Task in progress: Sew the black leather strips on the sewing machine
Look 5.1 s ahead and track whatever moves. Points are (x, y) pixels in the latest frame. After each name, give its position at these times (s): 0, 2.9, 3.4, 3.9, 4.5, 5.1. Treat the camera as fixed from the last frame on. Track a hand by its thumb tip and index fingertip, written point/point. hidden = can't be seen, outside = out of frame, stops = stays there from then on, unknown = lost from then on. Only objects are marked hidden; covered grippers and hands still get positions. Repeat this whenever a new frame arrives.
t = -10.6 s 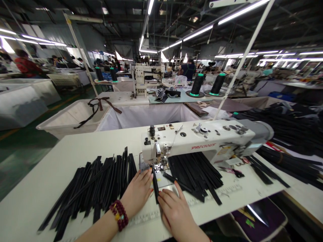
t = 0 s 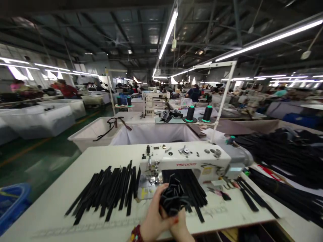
bundle of black leather strips: (175, 196) (189, 172) (185, 183) (182, 188) stops
black leather strip: hidden outside outside (162, 218) (148, 197) (149, 191)
right hand: (161, 206)/(165, 190) outside outside outside (149, 218)/(146, 214) (150, 207)/(145, 200)

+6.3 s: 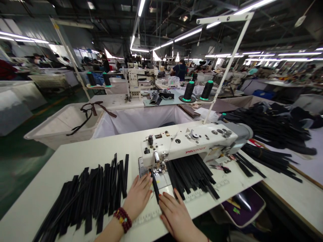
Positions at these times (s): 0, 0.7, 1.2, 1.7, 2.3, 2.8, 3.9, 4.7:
black leather strip: (155, 187) (153, 178) (152, 175) hidden hidden (128, 158) (155, 188) (156, 191)
left hand: (149, 190)/(153, 179) (148, 183)/(152, 174) stops
right hand: (161, 213)/(157, 203) (156, 189)/(153, 183) (155, 178)/(152, 175) (161, 206)/(155, 200) (160, 206)/(155, 201) (161, 207)/(156, 204) (160, 209)/(155, 204) (164, 224)/(159, 214)

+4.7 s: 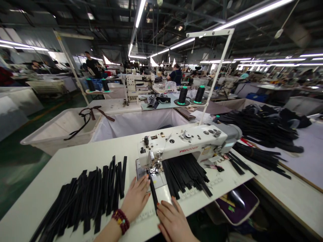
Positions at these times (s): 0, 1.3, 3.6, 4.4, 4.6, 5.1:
black leather strip: (153, 191) (149, 174) (130, 172) stops
left hand: (148, 192)/(151, 181) (145, 182)/(148, 173) (146, 196)/(152, 185) (146, 186)/(150, 177) (145, 185)/(149, 177) (146, 194)/(152, 184)
right hand: (161, 222)/(156, 212) (150, 182)/(147, 177) (153, 224)/(155, 214) (153, 206)/(152, 198) (151, 207)/(152, 197) (155, 217)/(154, 206)

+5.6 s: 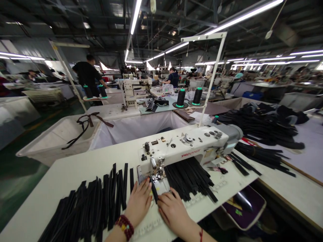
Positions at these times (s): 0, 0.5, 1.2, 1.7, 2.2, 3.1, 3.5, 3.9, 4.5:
black leather strip: (154, 191) (152, 184) (151, 181) (150, 179) (139, 175) (155, 194) (154, 195) (156, 198) (154, 192)
left hand: (148, 195)/(153, 185) (148, 190)/(151, 181) (147, 189)/(151, 180) (145, 183)/(149, 180) (133, 174)/(132, 176) (150, 199)/(153, 187) (149, 196)/(153, 185) (151, 201)/(154, 190) (149, 193)/(152, 183)
right hand: (159, 209)/(156, 206) (156, 193)/(155, 192) (160, 204)/(156, 202) (167, 216)/(159, 214) (167, 217)/(160, 214) (160, 218)/(156, 214) (159, 216)/(154, 212) (164, 237)/(158, 223) (160, 220)/(156, 209)

